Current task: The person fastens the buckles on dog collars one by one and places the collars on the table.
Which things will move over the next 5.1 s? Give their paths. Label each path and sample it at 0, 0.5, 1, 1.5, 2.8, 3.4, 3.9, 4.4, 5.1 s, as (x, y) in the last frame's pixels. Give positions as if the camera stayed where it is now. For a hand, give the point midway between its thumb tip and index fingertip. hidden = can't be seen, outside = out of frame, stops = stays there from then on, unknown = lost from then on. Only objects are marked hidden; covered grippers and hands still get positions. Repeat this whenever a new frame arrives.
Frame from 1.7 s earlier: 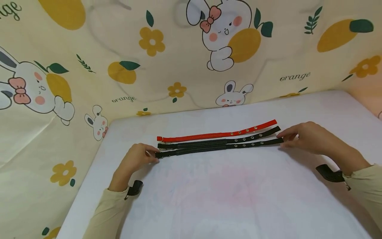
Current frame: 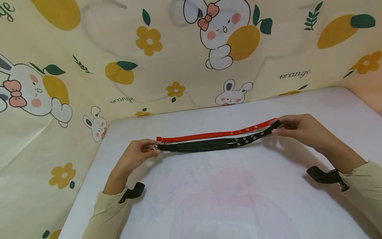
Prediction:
black dog collar with metal buckle: (216, 147) (214, 148) (216, 146) (216, 153) (217, 158) (219, 159) (219, 161) (221, 164) (223, 162)
left hand: (163, 149) (165, 140) (172, 125) (179, 120) (198, 129) (204, 133) (209, 139) (211, 141) (214, 142)
right hand: (276, 129) (269, 120) (259, 111) (249, 110) (229, 129) (225, 135) (222, 139) (220, 143) (219, 143)

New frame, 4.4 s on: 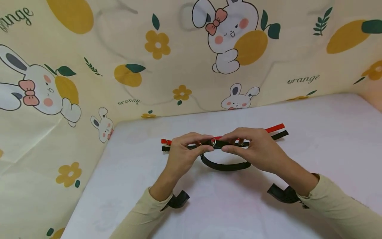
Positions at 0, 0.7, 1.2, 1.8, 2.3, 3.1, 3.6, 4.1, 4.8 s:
black dog collar with metal buckle: (226, 167) (228, 166) (225, 167) (224, 162) (225, 164) (224, 159) (225, 156) (227, 158) (227, 164)
left hand: (216, 144) (219, 145) (216, 141) (206, 134) (211, 137) (208, 135) (208, 136) (213, 139) (217, 144)
right hand: (225, 146) (225, 146) (224, 146) (229, 141) (227, 143) (229, 140) (231, 137) (229, 140) (227, 145)

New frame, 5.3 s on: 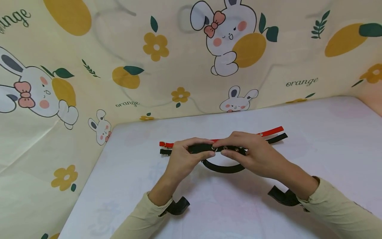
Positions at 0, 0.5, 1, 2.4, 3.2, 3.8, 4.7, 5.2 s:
black dog collar with metal buckle: (224, 169) (221, 168) (218, 171) (222, 162) (222, 165) (222, 168) (220, 169) (217, 168)
left hand: (218, 149) (209, 142) (214, 145) (214, 144) (216, 143) (208, 139) (214, 141) (208, 139)
right hand: (222, 150) (227, 145) (227, 148) (225, 143) (222, 147) stops

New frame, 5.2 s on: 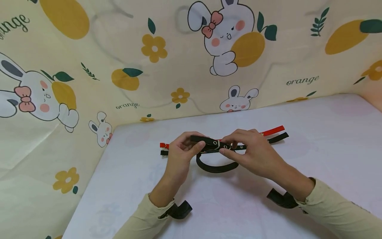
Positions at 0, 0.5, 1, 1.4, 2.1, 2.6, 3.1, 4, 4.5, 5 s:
left hand: (208, 140) (210, 140) (209, 140) (209, 139) (209, 139) (213, 140) (215, 141) (214, 141) (201, 130) (204, 135)
right hand: (223, 149) (224, 148) (222, 150) (222, 149) (222, 151) (226, 141) (227, 139) (226, 141) stops

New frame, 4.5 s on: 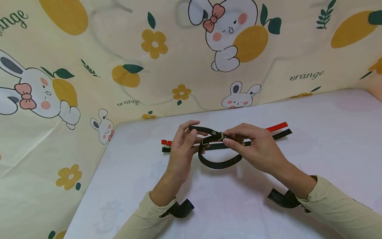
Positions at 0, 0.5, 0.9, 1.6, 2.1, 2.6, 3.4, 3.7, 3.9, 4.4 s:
black dog collar with metal buckle: (219, 165) (219, 166) (218, 165) (218, 159) (218, 159) (217, 158) (218, 153) (216, 154) (215, 155) (211, 153)
left hand: (202, 127) (205, 133) (210, 138) (212, 141) (211, 139) (211, 138) (208, 139) (206, 136) stops
right hand: (227, 139) (226, 141) (226, 142) (226, 143) (225, 141) (227, 140) (233, 133) (232, 133) (232, 134) (228, 132)

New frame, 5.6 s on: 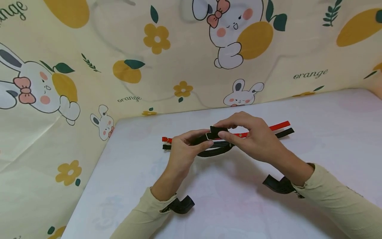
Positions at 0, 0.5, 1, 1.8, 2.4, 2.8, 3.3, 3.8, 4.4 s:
left hand: (214, 137) (213, 136) (213, 135) (214, 134) (209, 132) (208, 130) (208, 131) (203, 129) (196, 124)
right hand: (221, 132) (222, 132) (222, 134) (220, 133) (221, 135) (223, 132) (227, 130) (230, 127) (232, 135)

